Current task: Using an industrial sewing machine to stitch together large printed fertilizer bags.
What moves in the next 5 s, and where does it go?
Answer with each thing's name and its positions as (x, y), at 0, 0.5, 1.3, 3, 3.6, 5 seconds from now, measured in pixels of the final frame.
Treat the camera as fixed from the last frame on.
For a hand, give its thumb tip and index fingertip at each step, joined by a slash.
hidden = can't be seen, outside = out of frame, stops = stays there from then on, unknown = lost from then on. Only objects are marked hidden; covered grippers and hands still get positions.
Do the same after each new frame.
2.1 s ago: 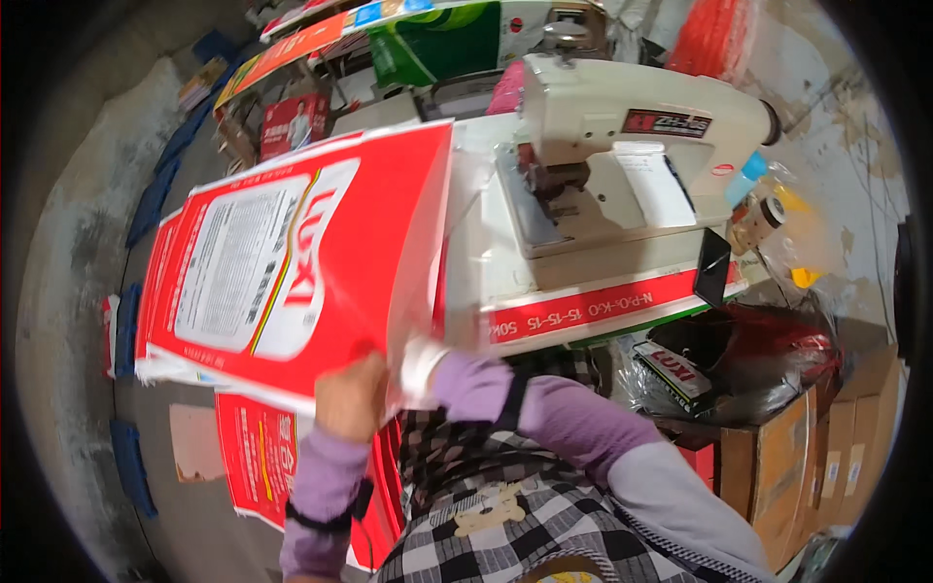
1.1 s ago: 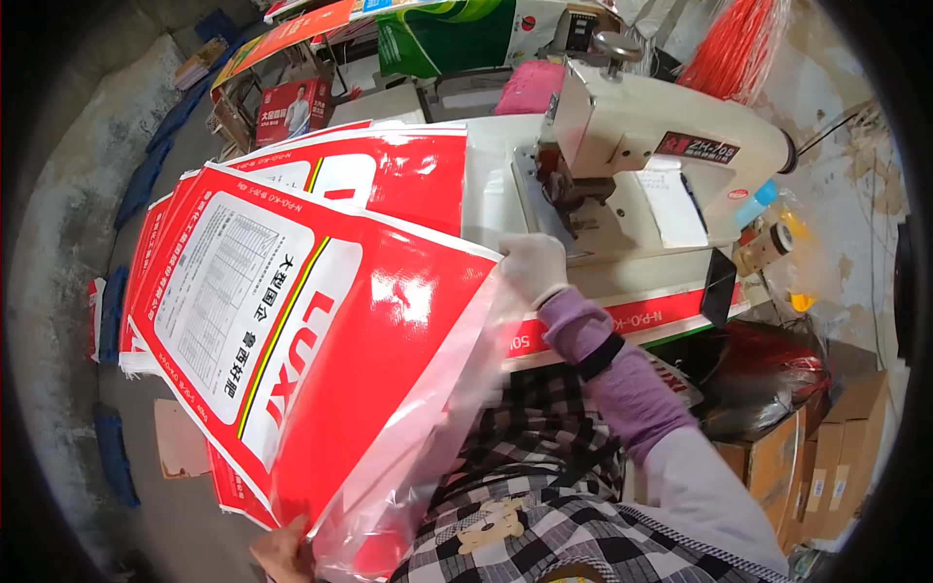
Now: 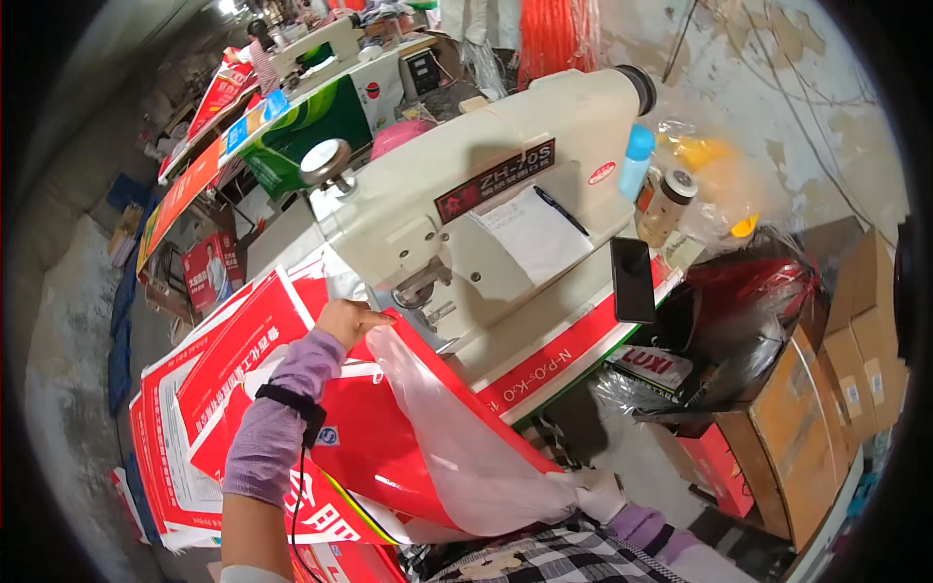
red LUXI fertilizer bag: (343, 430) (262, 316) (305, 451) (299, 347) (212, 409) (243, 472)
left hand: (372, 323)/(391, 318) (294, 379)/(296, 351) (443, 536)/(438, 527) (213, 310)/(213, 246) (108, 477)/(105, 473) outside/(306, 551)
right hand: (558, 485)/(549, 472) (429, 374)/(416, 357) (418, 418)/(428, 376) (446, 389)/(437, 348) (410, 490)/(402, 470) (460, 445)/(469, 441)

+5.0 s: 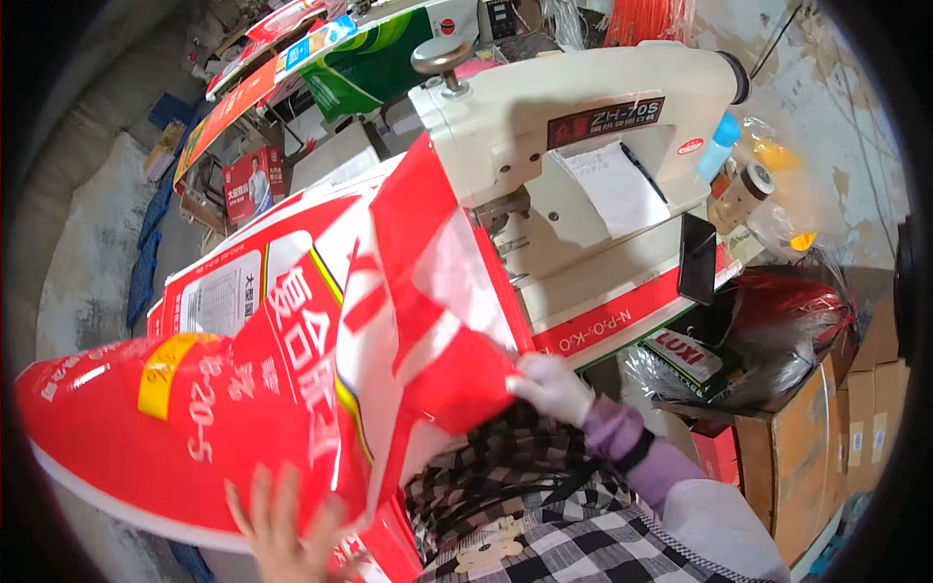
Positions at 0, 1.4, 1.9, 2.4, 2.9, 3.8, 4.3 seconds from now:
red LUXI fertilizer bag: (299, 386) (220, 489) (302, 544) (310, 524) (268, 554) stops
red LUXI fertilizer bag: (226, 291) (226, 291) (226, 291) (226, 291) (279, 346) (279, 335) (274, 365)
left hand: (356, 539)/(336, 485) outside outside (370, 539)/(360, 531) (444, 385)/(434, 389) (376, 409)/(369, 400) (368, 495)/(359, 497)
right hand: (514, 390)/(521, 388) (372, 378)/(336, 359) (403, 442)/(400, 438) (428, 470)/(423, 468) (470, 399)/(473, 391) (374, 423)/(372, 413) (395, 471)/(393, 457)

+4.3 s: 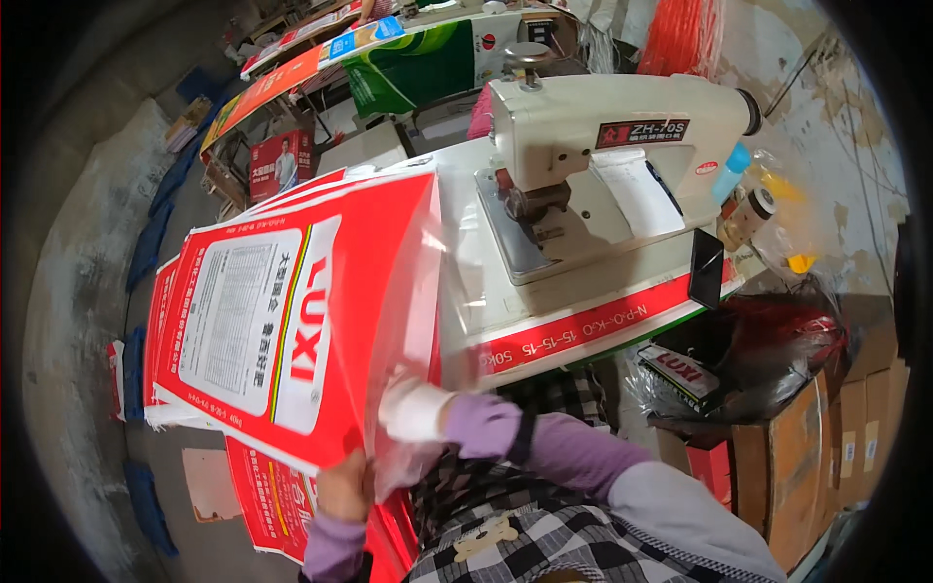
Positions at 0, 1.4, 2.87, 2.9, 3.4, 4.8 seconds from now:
red LUXI fertilizer bag: (292, 324) (357, 313) (325, 271) (335, 266) (356, 259) (396, 227)
left hand: (378, 463)/(368, 465) (271, 197)/(281, 182) (471, 398)/(481, 403) (481, 392)/(492, 393) (492, 441)/(480, 438) (553, 339)/(560, 338)
right hand: (409, 441)/(407, 428) (507, 385)/(505, 354) (485, 340)/(459, 329) (507, 333)/(477, 326) (509, 338)/(514, 314) (513, 383)/(493, 377)

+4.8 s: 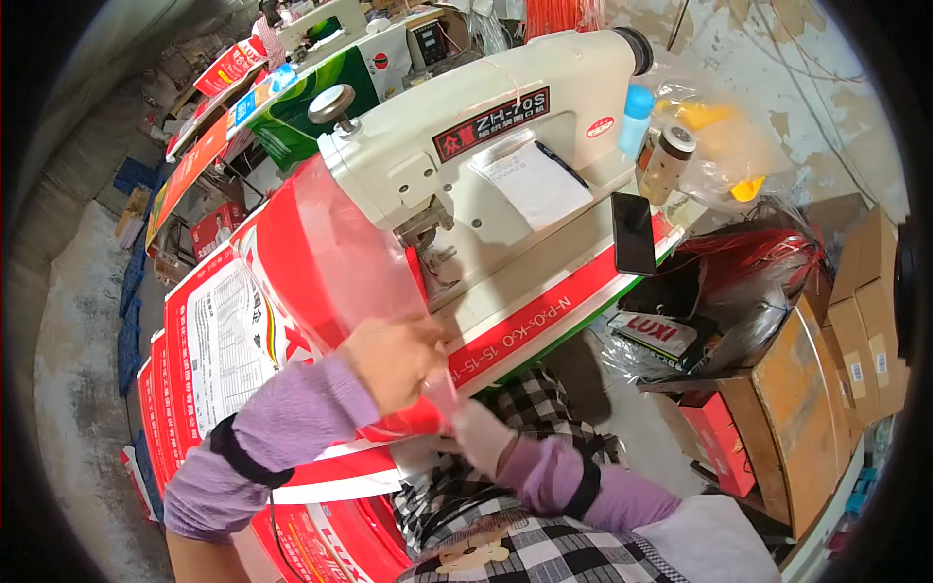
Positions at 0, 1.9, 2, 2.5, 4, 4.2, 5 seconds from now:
red LUXI fertilizer bag: (321, 284) (235, 307) (243, 343) (255, 380) (266, 298) (236, 366) outside
left hand: (443, 374)/(452, 370) (76, 391)/(68, 376) (124, 422)/(115, 402) (396, 284)/(392, 269) (264, 450)/(256, 418) (206, 501)/(202, 489) outside
right hand: (440, 414)/(421, 411) (392, 446)/(382, 413) (406, 460)/(396, 440) (464, 456)/(475, 453) (385, 410)/(393, 399) (316, 471)/(316, 463) (336, 547)/(338, 544)

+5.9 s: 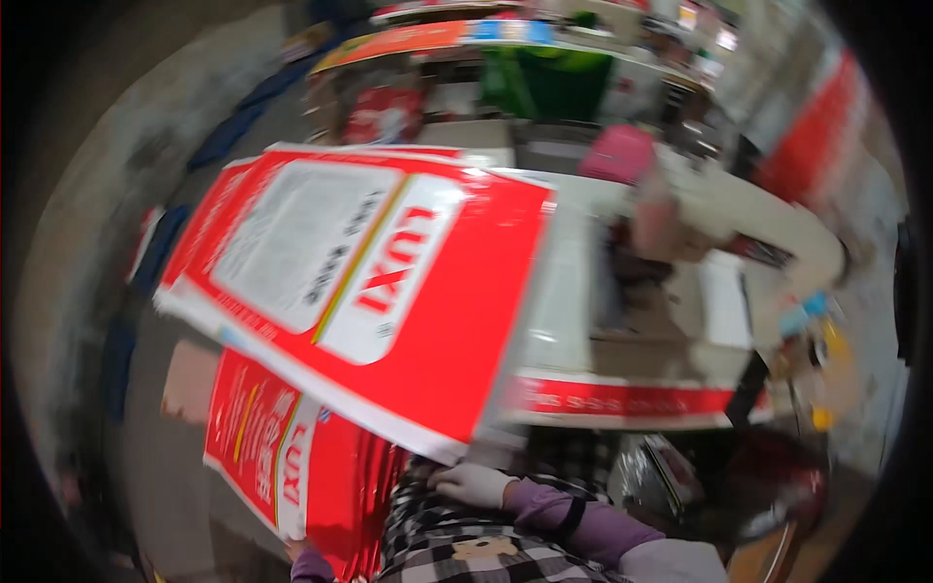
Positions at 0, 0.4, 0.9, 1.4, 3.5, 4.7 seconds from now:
red LUXI fertilizer bag: (292, 459) (314, 449) stops
red LUXI fertilizer bag: (357, 262) (359, 256) (361, 248) (354, 254) (415, 292) (460, 185)
left hand: (306, 533)/(293, 531) (502, 406)/(496, 385) (440, 349)/(446, 354) (433, 393)/(434, 374) (428, 135)/(442, 125) (452, 237)/(457, 217)
right hand: (437, 494)/(427, 486) (480, 492)/(474, 481) (518, 385)/(525, 393) (446, 393)/(445, 385) (548, 430)/(552, 407) (587, 341)/(589, 316)

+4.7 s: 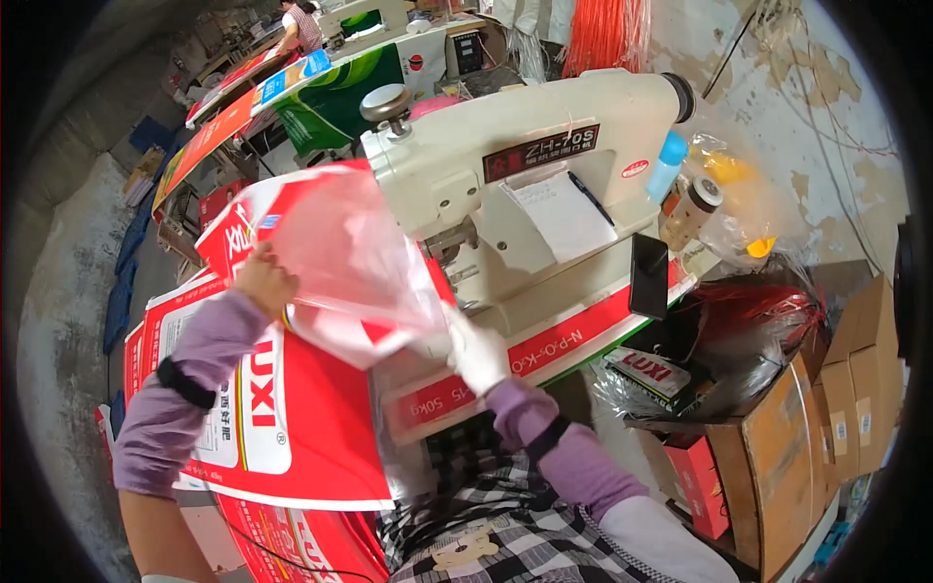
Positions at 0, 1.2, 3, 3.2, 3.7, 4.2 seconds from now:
red LUXI fertilizer bag: (306, 255) (341, 306) (341, 272) (303, 263) (258, 353) (297, 389)
left hand: (300, 313)/(299, 293) (441, 448)/(434, 438) (338, 284)/(346, 231) (190, 228)/(193, 215) (190, 424)/(196, 385) (406, 298)/(405, 284)
right hand: (456, 332)/(448, 309) (449, 329)/(458, 314) (455, 323)/(468, 297) (461, 334)/(465, 316) (426, 469)/(411, 458) (486, 467)/(489, 474)

